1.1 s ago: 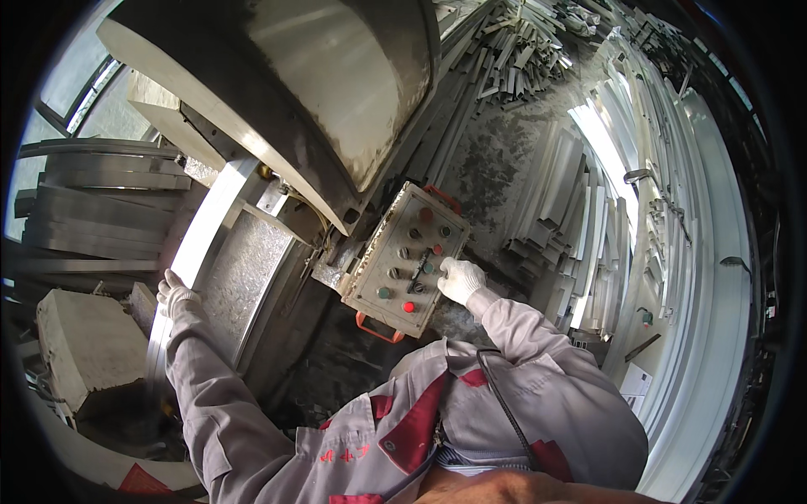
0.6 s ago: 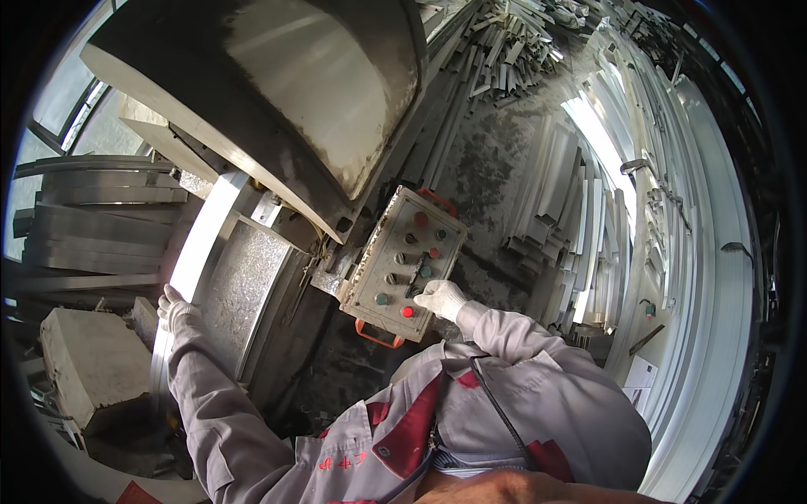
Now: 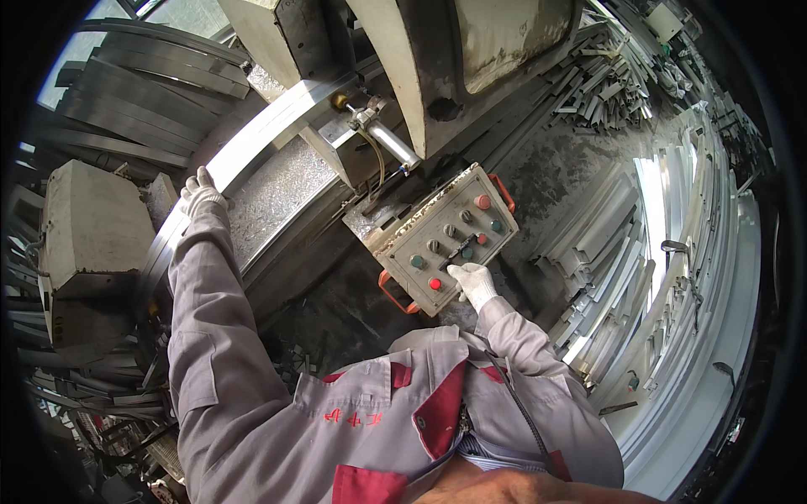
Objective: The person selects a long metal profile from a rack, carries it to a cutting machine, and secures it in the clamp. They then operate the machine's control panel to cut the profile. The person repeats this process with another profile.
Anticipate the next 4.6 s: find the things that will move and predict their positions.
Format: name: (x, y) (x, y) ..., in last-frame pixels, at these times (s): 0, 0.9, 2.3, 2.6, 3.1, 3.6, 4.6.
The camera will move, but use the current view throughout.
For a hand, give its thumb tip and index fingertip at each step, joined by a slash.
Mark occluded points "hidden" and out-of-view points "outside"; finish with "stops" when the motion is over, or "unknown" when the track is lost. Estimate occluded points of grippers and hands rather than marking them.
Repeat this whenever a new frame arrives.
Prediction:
right hand: (448, 267)/(454, 280) (447, 262)/(448, 275) (452, 295)/(453, 301) (471, 270)/(488, 258) (453, 277)/(460, 265) (469, 258)/(478, 255) (478, 258)/(502, 226)

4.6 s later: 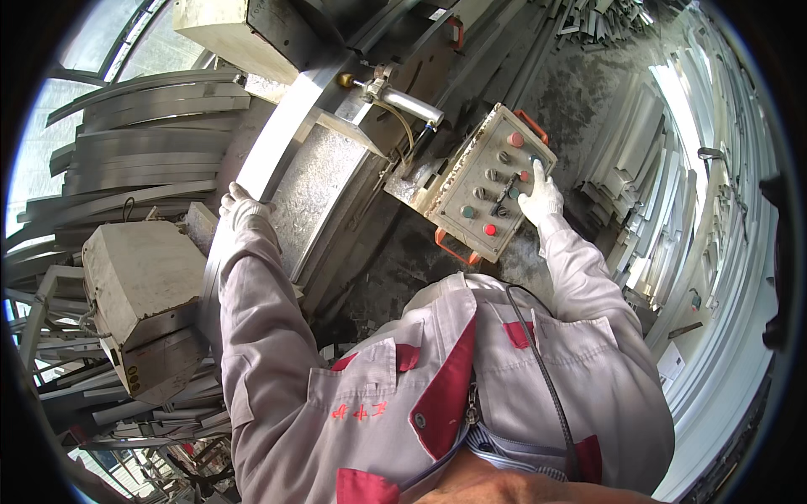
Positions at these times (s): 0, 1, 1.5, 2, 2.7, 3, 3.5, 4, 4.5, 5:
long silver metal profile: (261, 161) (263, 161) (260, 164) (259, 169) (269, 178) (270, 179) (273, 176) stops
left hand: (273, 207)/(230, 184) (276, 207)/(230, 185) (272, 208)/(229, 186) (273, 212)/(232, 188) (273, 221)/(233, 194) stops
right hand: (525, 196)/(539, 159) (518, 198)/(532, 179) (497, 213)/(507, 223) (506, 210)/(517, 215) (399, 27)/(387, 15) (408, 6)/outside (420, 2)/outside (394, 30)/(383, 17) (381, 44)/(382, 32) (396, 37)/(416, 17)

